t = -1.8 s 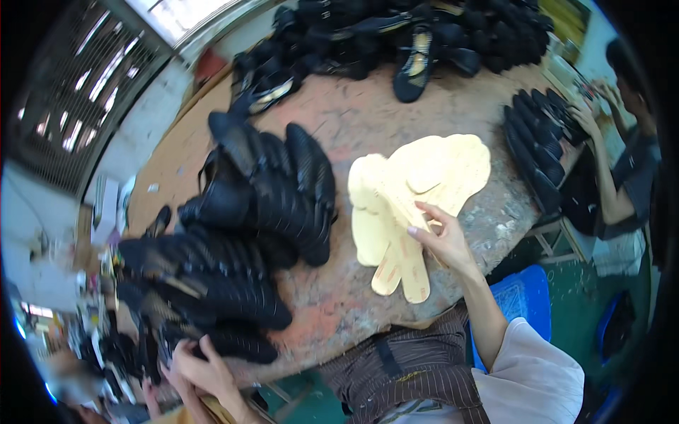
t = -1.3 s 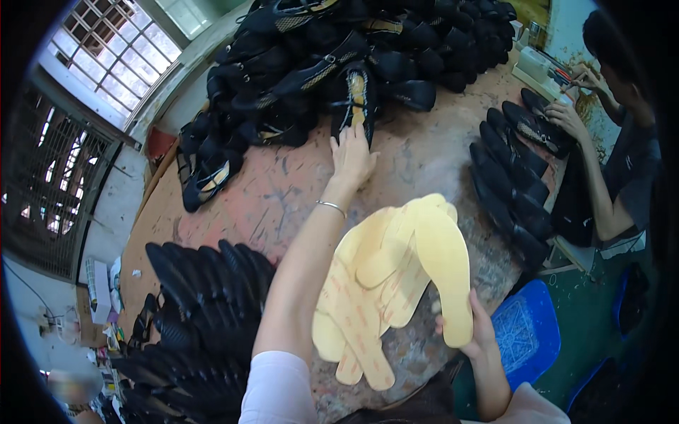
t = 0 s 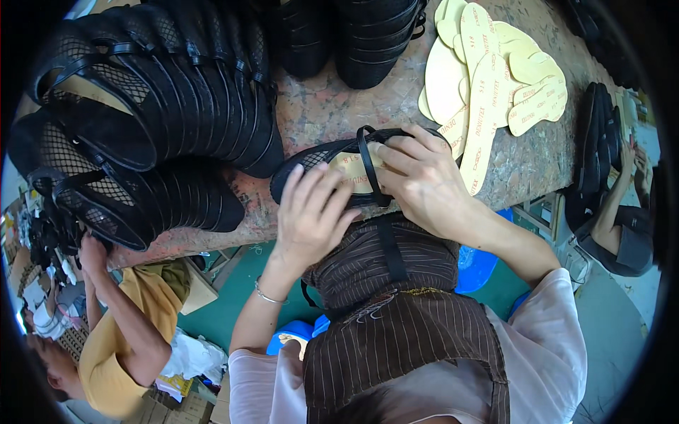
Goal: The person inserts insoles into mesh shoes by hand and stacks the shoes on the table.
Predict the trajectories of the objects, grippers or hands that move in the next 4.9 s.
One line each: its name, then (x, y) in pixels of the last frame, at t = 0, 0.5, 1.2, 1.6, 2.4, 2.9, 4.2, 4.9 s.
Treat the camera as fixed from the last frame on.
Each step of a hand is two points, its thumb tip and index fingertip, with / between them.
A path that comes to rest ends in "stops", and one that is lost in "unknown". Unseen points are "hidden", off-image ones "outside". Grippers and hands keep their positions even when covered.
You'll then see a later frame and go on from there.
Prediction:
black mesh shoe with strap: (355, 170) (362, 170) (364, 168) (359, 166) (433, 245) hidden hidden (214, 15)
yellow printed insole: (363, 170) (382, 162) (383, 163) (352, 161) (219, 30) hidden hidden (224, 16)
yellow printed insole: hidden hidden hidden (476, 119) (528, 136) (527, 136) (587, 137) (431, 177)
left hand: (353, 213)/(347, 171) (369, 212)/(369, 180) (382, 209)/(368, 181) (467, 159)/(432, 158) (475, 274)/(442, 239) outside unknown
right hand: (394, 187)/(377, 166) (433, 162)/(435, 114) (429, 149)/(431, 126) (465, 134)/(494, 113) (543, 147)/(520, 138) (540, 148)/(512, 138) (584, 177)/(565, 153) (457, 203)/(441, 181)

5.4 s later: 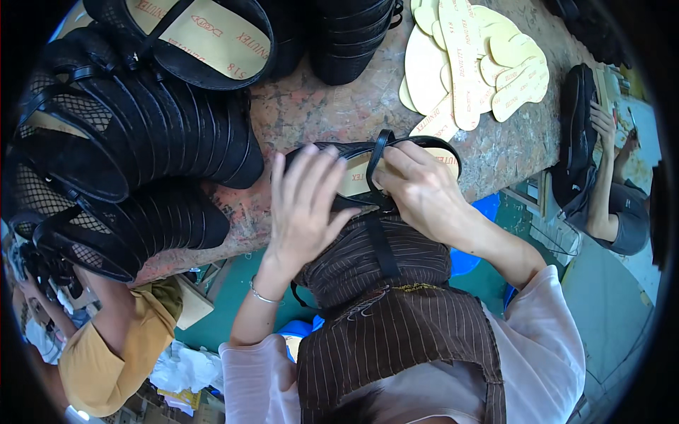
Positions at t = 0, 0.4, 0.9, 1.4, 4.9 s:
black mesh shoe with strap: (369, 173) (367, 171) (367, 168) outside outside
yellow printed insole: (382, 172) (399, 163) (404, 161) outside outside
left hand: (352, 209)/(340, 162) (367, 207)/(378, 170) (368, 209)/(392, 163) (420, 196)/(395, 178) (450, 137)/(459, 103)
right hand: (398, 193)/(380, 174) (434, 180)/(433, 154) (436, 160)/(437, 139) (492, 109)/(492, 103) (485, 127)/(479, 109)

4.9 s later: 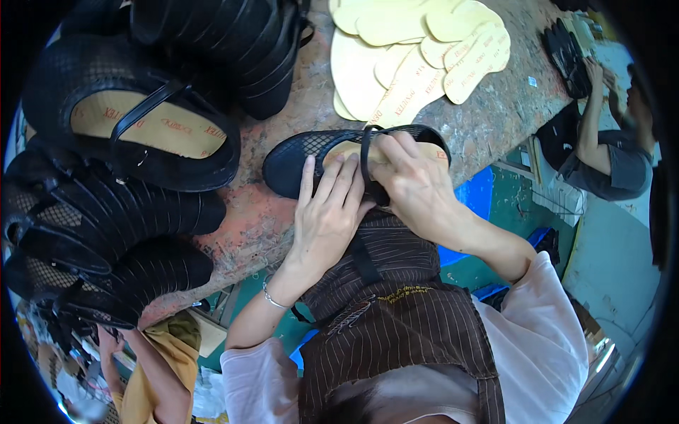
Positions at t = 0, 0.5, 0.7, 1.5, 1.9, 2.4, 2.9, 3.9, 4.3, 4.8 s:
black mesh shoe with strap: (355, 162) (362, 164) (358, 165) (389, 112) (356, 166) (363, 198) (390, 184) (470, 418) (140, 103) (156, 134)
yellow printed insole: (377, 159) (388, 159) (384, 159) hidden hidden hidden hidden (444, 357) (151, 116) hidden
yellow printed insole: hidden hidden hidden hidden hidden hidden hidden (495, 53) (508, 52) (522, 68)
left hand: (363, 205)/(359, 171) (359, 205)/(388, 163) (361, 205)/(388, 163) (368, 182)/(374, 155) (277, 193)/(327, 162) (284, 226)/(331, 189) (349, 218)/(361, 169) (434, 370)/(395, 375) (262, 137)/(219, 140) (247, 179)/(220, 175)
right hand: (391, 187)/(379, 170) (429, 158)/(433, 117) (428, 163)/(428, 123) (570, 111)/(525, 83) (492, 128)/(478, 113) (477, 141)/(465, 126) (495, 131)/(474, 116) (471, 73)/(503, 60) (501, 85)/(518, 64) (518, 88)/(522, 79)

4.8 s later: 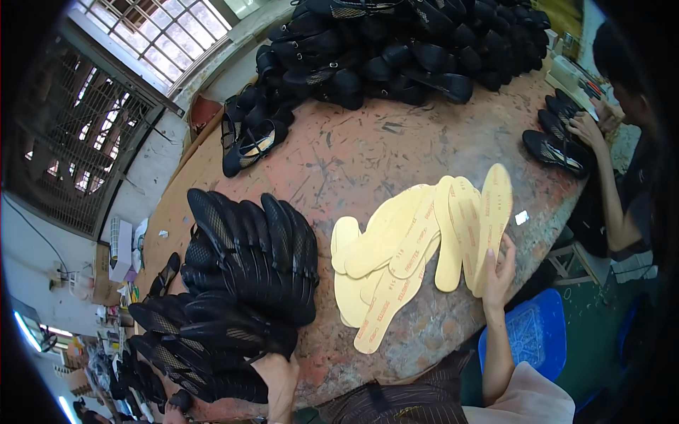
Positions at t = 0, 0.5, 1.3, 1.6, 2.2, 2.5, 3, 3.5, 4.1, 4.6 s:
yellow printed insole: (492, 225) (483, 205) (427, 315) (376, 361) (355, 363) (360, 359) (370, 355) (371, 354) (372, 356) (359, 361)
left hand: (293, 356)/(276, 351) (346, 84)/(355, 54) (346, 393)/(350, 390) (352, 385)/(322, 353) (358, 383)/(339, 363) (370, 382)/(362, 363) (366, 382)/(362, 357) (362, 379)/(361, 358) (362, 378)/(364, 358) (369, 380)/(347, 373)
right hand: (490, 250)/(497, 234) (498, 234)/(478, 241) (487, 324)/(478, 296) (430, 353)/(408, 347) (382, 367)/(371, 358) (379, 368)/(377, 361) (389, 369)/(378, 361) (400, 338)/(397, 316) (404, 332)/(402, 324) (442, 275)/(457, 261)

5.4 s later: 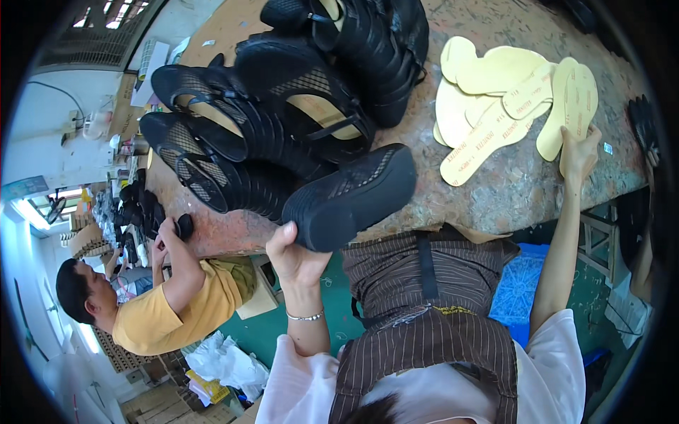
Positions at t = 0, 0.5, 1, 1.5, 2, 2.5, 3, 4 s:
black mesh shoe with strap: (306, 98) (306, 98) (306, 98) (306, 98) (306, 98) (306, 98) (306, 98) (348, 89)
black mesh shoe with strap: (350, 197) (392, 195) (394, 196) (407, 189) (407, 188) (409, 192) (422, 147) (385, 64)
yellow printed insole: (412, 196) (391, 202) (396, 217) (405, 214) (406, 212) (407, 217) (412, 194) hidden
yellow printed insole: (578, 106) (569, 111) (569, 125) stops
left hand: (282, 231)/(310, 195) (396, 272)/(397, 265) (398, 193)/(362, 175) (396, 189)/(390, 171) (404, 177)/(391, 176) (420, 195)/(407, 171) (387, 208)/(379, 192) (320, 153)/(347, 135)
right hand: (566, 125)/(590, 124) (565, 124)/(597, 124) (411, 224)/(428, 176) (413, 208)/(438, 163) (413, 202)/(437, 162) (413, 216)/(442, 159) (438, 206)/(467, 142) (401, 139)/(390, 101)

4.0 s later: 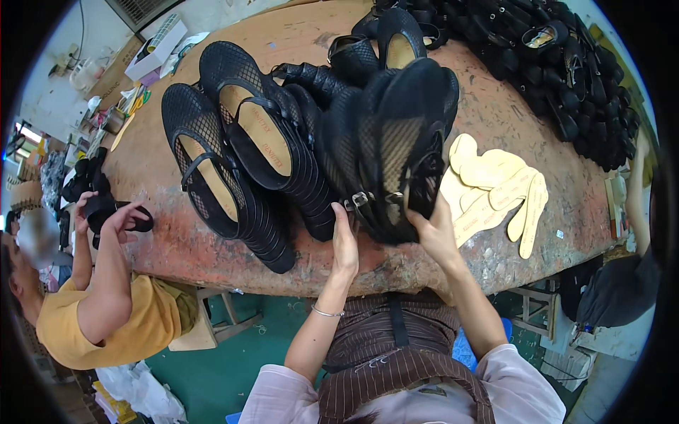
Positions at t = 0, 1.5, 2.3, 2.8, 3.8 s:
black mesh shoe with strap: (414, 143) (517, 136) (613, 199) hidden hidden
stack of nested black mesh shoes: (401, 45) (477, 124) (599, 164) (572, 171) (575, 149)
black mesh shoe with strap: (354, 58) hidden hidden hidden (295, 85)
left hand: (333, 204)/(349, 193) (412, 135)/(368, 128) (565, 168)/(548, 135) (563, 206)/(558, 167) (330, 72)/(318, 75)
right hand: (412, 211)/(412, 176) (490, 171)/(510, 150) (594, 198)/(588, 188) (591, 231)/(585, 225) (425, 66)/(429, 68)

